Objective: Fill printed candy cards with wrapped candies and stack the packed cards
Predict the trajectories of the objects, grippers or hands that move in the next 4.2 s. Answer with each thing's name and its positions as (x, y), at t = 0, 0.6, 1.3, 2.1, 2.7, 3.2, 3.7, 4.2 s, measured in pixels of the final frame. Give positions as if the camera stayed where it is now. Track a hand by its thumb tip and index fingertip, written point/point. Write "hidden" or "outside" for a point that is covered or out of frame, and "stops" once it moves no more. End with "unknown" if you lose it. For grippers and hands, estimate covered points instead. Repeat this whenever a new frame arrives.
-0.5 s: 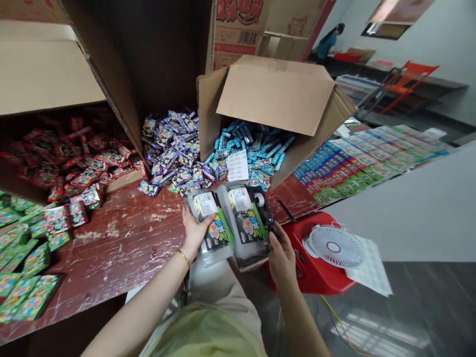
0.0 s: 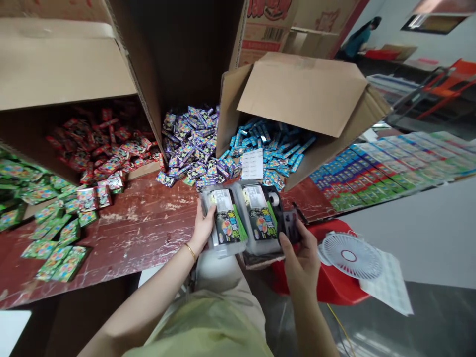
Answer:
dark grey slotted plastic piece: (290, 225) (175, 226) stops
white sheet of label stickers: (252, 165) (252, 165) (232, 159) (160, 251) (154, 259) (163, 273) (165, 275) (169, 299)
left hand: (209, 205)/(202, 198) (131, 256)/(131, 247) (135, 245)/(135, 233) (130, 239)/(135, 240) (130, 241)/(136, 241) (140, 247)/(147, 232) (139, 252)/(151, 228) (159, 268)/(159, 269)
right hand: (279, 236)/(293, 221) (169, 241)/(181, 219) (238, 166)/(240, 166) (160, 236)/(168, 240) (140, 234)/(141, 235) (132, 238)/(139, 210) (144, 240)/(146, 221) (125, 257)/(116, 227)

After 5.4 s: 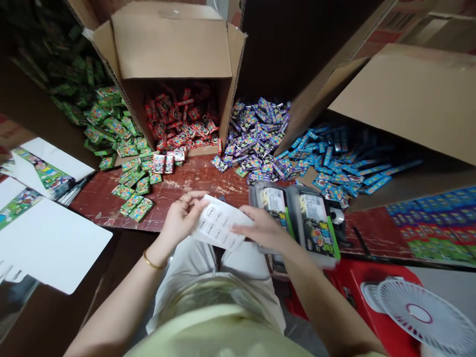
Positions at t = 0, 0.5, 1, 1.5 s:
left hand: (207, 202)/(206, 197) (211, 211)/(205, 198) (209, 207)/(202, 196) (206, 203)/(201, 193)
right hand: (232, 228)/(236, 218) (238, 211)/(242, 213) (237, 202)/(240, 203) (237, 200)/(242, 209)

